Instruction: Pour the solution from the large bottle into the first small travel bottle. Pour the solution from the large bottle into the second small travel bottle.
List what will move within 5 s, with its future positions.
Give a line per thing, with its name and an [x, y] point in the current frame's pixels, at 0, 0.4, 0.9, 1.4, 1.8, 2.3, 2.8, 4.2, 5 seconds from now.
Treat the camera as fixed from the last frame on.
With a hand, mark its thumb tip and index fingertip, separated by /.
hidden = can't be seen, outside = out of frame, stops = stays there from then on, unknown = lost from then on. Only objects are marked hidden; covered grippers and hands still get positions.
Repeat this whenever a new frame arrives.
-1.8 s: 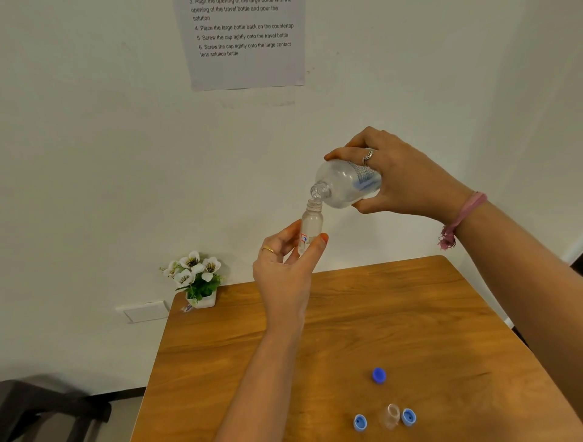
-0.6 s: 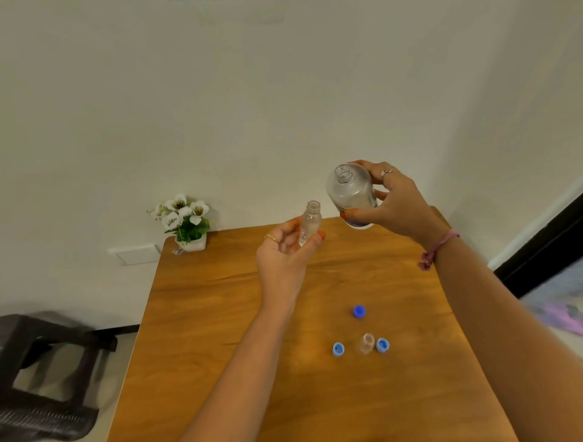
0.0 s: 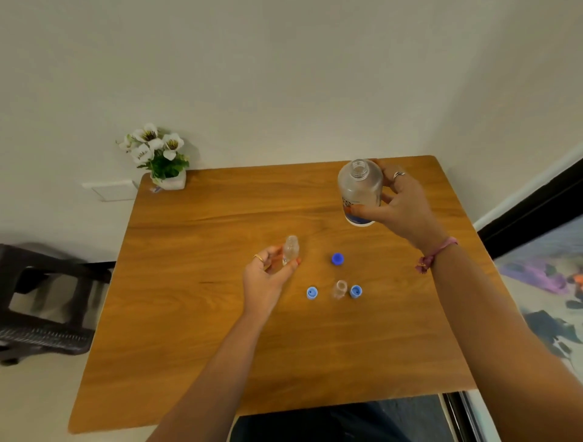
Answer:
large clear solution bottle: [360, 191] [366, 211] [367, 219] [376, 220] [384, 217] [385, 206] [366, 125] outside outside
small clear travel bottle: [291, 250] [289, 282] [289, 292] stops
small clear travel bottle: [340, 290] [340, 290] [340, 290] [340, 290] [340, 290] [347, 265] [317, 144] [243, 41] [246, 44]
left hand: [299, 262]/[288, 248] [298, 290]/[285, 278] [297, 302]/[285, 288] [324, 288]/[293, 257] [346, 296]/[330, 268] [357, 272]/[345, 256] [331, 156]/[311, 131] [261, 57]/[236, 30] [264, 63]/[236, 34]
right hand: [348, 208]/[362, 164] [356, 230]/[367, 190] [359, 238]/[367, 199] [369, 238]/[376, 200] [378, 236]/[384, 197] [376, 224]/[387, 186] [352, 152]/[366, 91] [319, 34]/outside [321, 16]/outside

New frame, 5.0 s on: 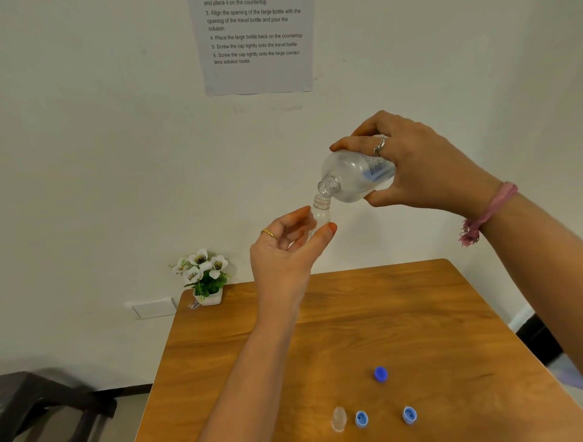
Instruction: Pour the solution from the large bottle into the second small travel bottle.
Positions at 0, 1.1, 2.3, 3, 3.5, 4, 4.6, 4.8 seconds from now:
large clear solution bottle: [357, 174] [351, 173] [349, 173] [349, 171] [346, 173] [345, 173] [341, 174] [340, 173]
small clear travel bottle: [320, 218] [316, 216] [314, 216] [314, 216] [312, 217] [310, 218] stops
right hand: [362, 196]/[337, 143] [358, 193]/[334, 142] [356, 193]/[331, 143] [356, 191]/[331, 141] [355, 193]/[328, 142] [353, 194]/[327, 142] [349, 194]/[323, 145] [348, 193]/[322, 144]

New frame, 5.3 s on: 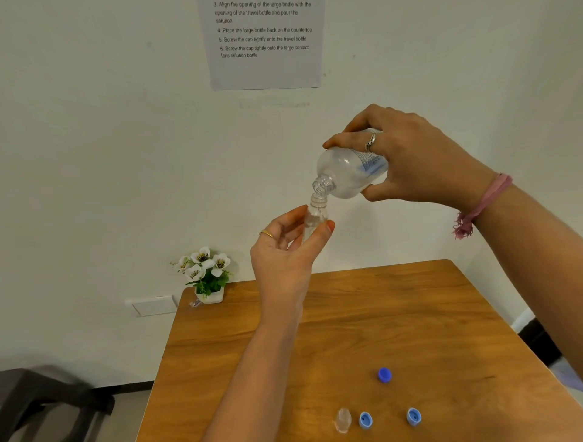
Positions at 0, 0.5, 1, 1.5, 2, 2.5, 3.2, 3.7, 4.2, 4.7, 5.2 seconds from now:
large clear solution bottle: [351, 170] [350, 171] [351, 173] [349, 172] [349, 173] [352, 174] [353, 174] [356, 175] [368, 196] [405, 242] [408, 301]
small clear travel bottle: [315, 218] [313, 219] [314, 220] [312, 221] [313, 221] [314, 222] [315, 222] [318, 223] [331, 233] [383, 278] [406, 377]
left hand: [331, 225]/[307, 208] [329, 227]/[304, 209] [329, 227]/[305, 209] [327, 228]/[302, 209] [328, 228]/[303, 210] [330, 227]/[305, 210] [332, 229]/[308, 211] [334, 229]/[309, 211] [348, 240]/[324, 222] [399, 286]/[377, 267] [420, 383]/[406, 364]
right hand: [360, 190]/[331, 141] [359, 191]/[330, 141] [359, 193]/[330, 142] [356, 193]/[329, 142] [359, 192]/[330, 142] [358, 194]/[331, 144] [360, 194]/[333, 143] [363, 196]/[337, 145] [367, 219]/[351, 168] [399, 260]/[401, 213] [403, 317]/[402, 280]

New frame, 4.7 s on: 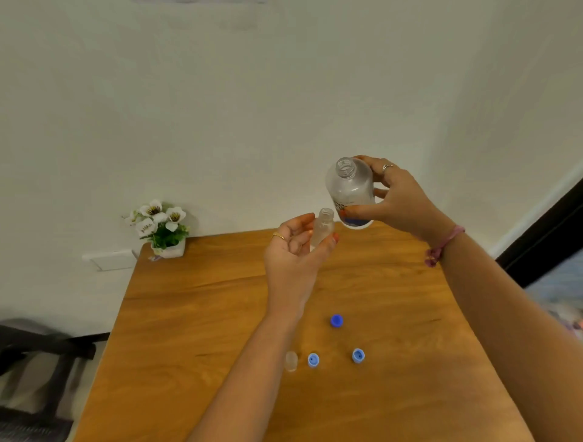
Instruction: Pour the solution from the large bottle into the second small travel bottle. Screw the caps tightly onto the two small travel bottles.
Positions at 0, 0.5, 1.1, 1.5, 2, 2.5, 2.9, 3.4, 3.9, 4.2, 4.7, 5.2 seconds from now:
large clear solution bottle: [351, 190] [355, 252] [326, 287] [311, 300] [309, 304] stops
small clear travel bottle: [291, 362] [291, 362] [291, 362] [291, 362] [291, 362] [291, 362] [291, 362] [290, 359] [276, 315] [274, 281] [269, 214] [262, 149]
small clear travel bottle: [322, 229] [350, 322] [343, 351] [338, 354] stops
light blue cap: [313, 360] [313, 360] [313, 360] [313, 360] [313, 360] [313, 360] [312, 350] [310, 335] [308, 319] [310, 286] [304, 204] [281, 97]
left hand: [336, 236]/[315, 216] [360, 328]/[349, 312] [352, 357]/[343, 343] [349, 357]/[336, 345] [350, 363]/[333, 343] [303, 381]/[279, 354] [298, 374]/[284, 340] [296, 367]/[291, 349] [285, 325]/[275, 303] [286, 291]/[275, 268] [284, 227]/[268, 202] [279, 167]/[253, 136]
right hand: [342, 210]/[350, 159] [349, 268]/[354, 231] [329, 305]/[322, 270] [316, 318]/[306, 285] [318, 329]/[308, 286] [326, 335]/[318, 333] [315, 370]/[307, 345] [312, 362]/[304, 351] [303, 322]/[299, 306] [302, 291]/[305, 275] [295, 213]/[295, 187] [287, 97]/[279, 65]

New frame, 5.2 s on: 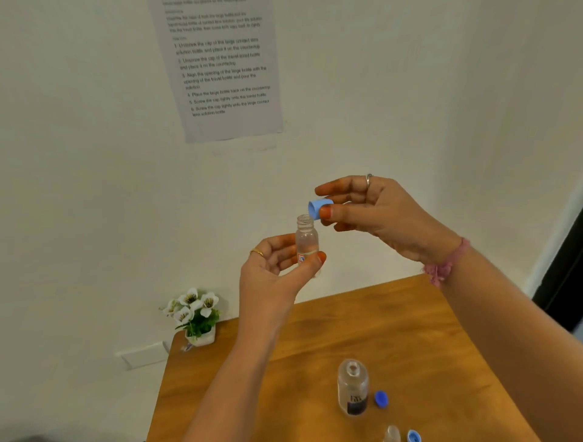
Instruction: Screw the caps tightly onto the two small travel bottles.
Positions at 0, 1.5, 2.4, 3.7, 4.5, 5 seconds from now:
small clear travel bottle: [308, 244] [318, 241] [317, 249] [314, 257] [324, 262] [330, 353]
light blue cap: [320, 209] [314, 208] [314, 219] [309, 233] [321, 241] [329, 339]
left hand: [323, 256]/[300, 235] [330, 249]/[309, 234] [328, 257]/[309, 241] [326, 263]/[313, 244] [338, 267]/[317, 250] [342, 357]/[322, 339]
right hand: [326, 210]/[317, 191] [311, 213]/[300, 199] [305, 236]/[290, 207] [309, 233]/[300, 218] [323, 240]/[321, 214] [394, 321]/[387, 308]

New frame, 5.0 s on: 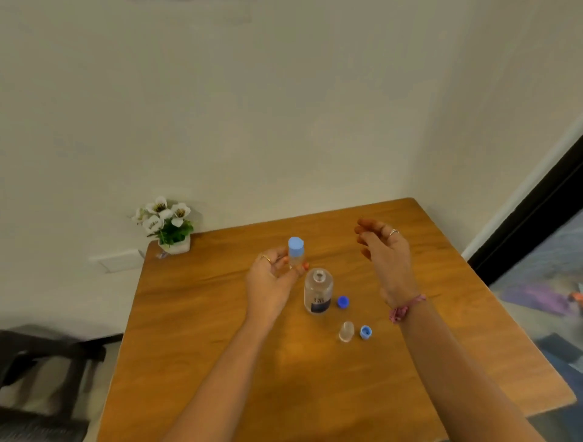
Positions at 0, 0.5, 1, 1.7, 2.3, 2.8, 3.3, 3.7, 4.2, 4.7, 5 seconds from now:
small clear travel bottle: [296, 260] [317, 327] [318, 339] stops
small clear travel bottle: [346, 332] [346, 332] [346, 332] [346, 332] [351, 328] [365, 272] [331, 173] [307, 145] [284, 140] [284, 143] [278, 145]
light blue cap: [296, 246] [317, 320] [319, 331] stops
light blue cap: [365, 332] [365, 332] [365, 332] [369, 329] [379, 321] [376, 254] [351, 143] [312, 101] [283, 96] [281, 101] [274, 106]
left hand: [308, 264]/[290, 247] [324, 333]/[312, 320] [325, 347]/[307, 330] [370, 355]/[333, 341] [356, 333]/[342, 323] [370, 280]/[360, 268] [341, 184]/[324, 165] [320, 154]/[301, 135] [298, 148]/[279, 127] [296, 151]/[276, 134] [290, 153]/[272, 134]
right hand: [364, 233]/[359, 220] [378, 295]/[368, 286] [372, 341]/[359, 318] [369, 337]/[358, 322] [377, 330]/[371, 314] [372, 266]/[379, 248] [352, 151]/[343, 130] [319, 105]/[305, 79] [287, 85]/[267, 63] [268, 108]/[265, 79] [269, 116]/[261, 81]

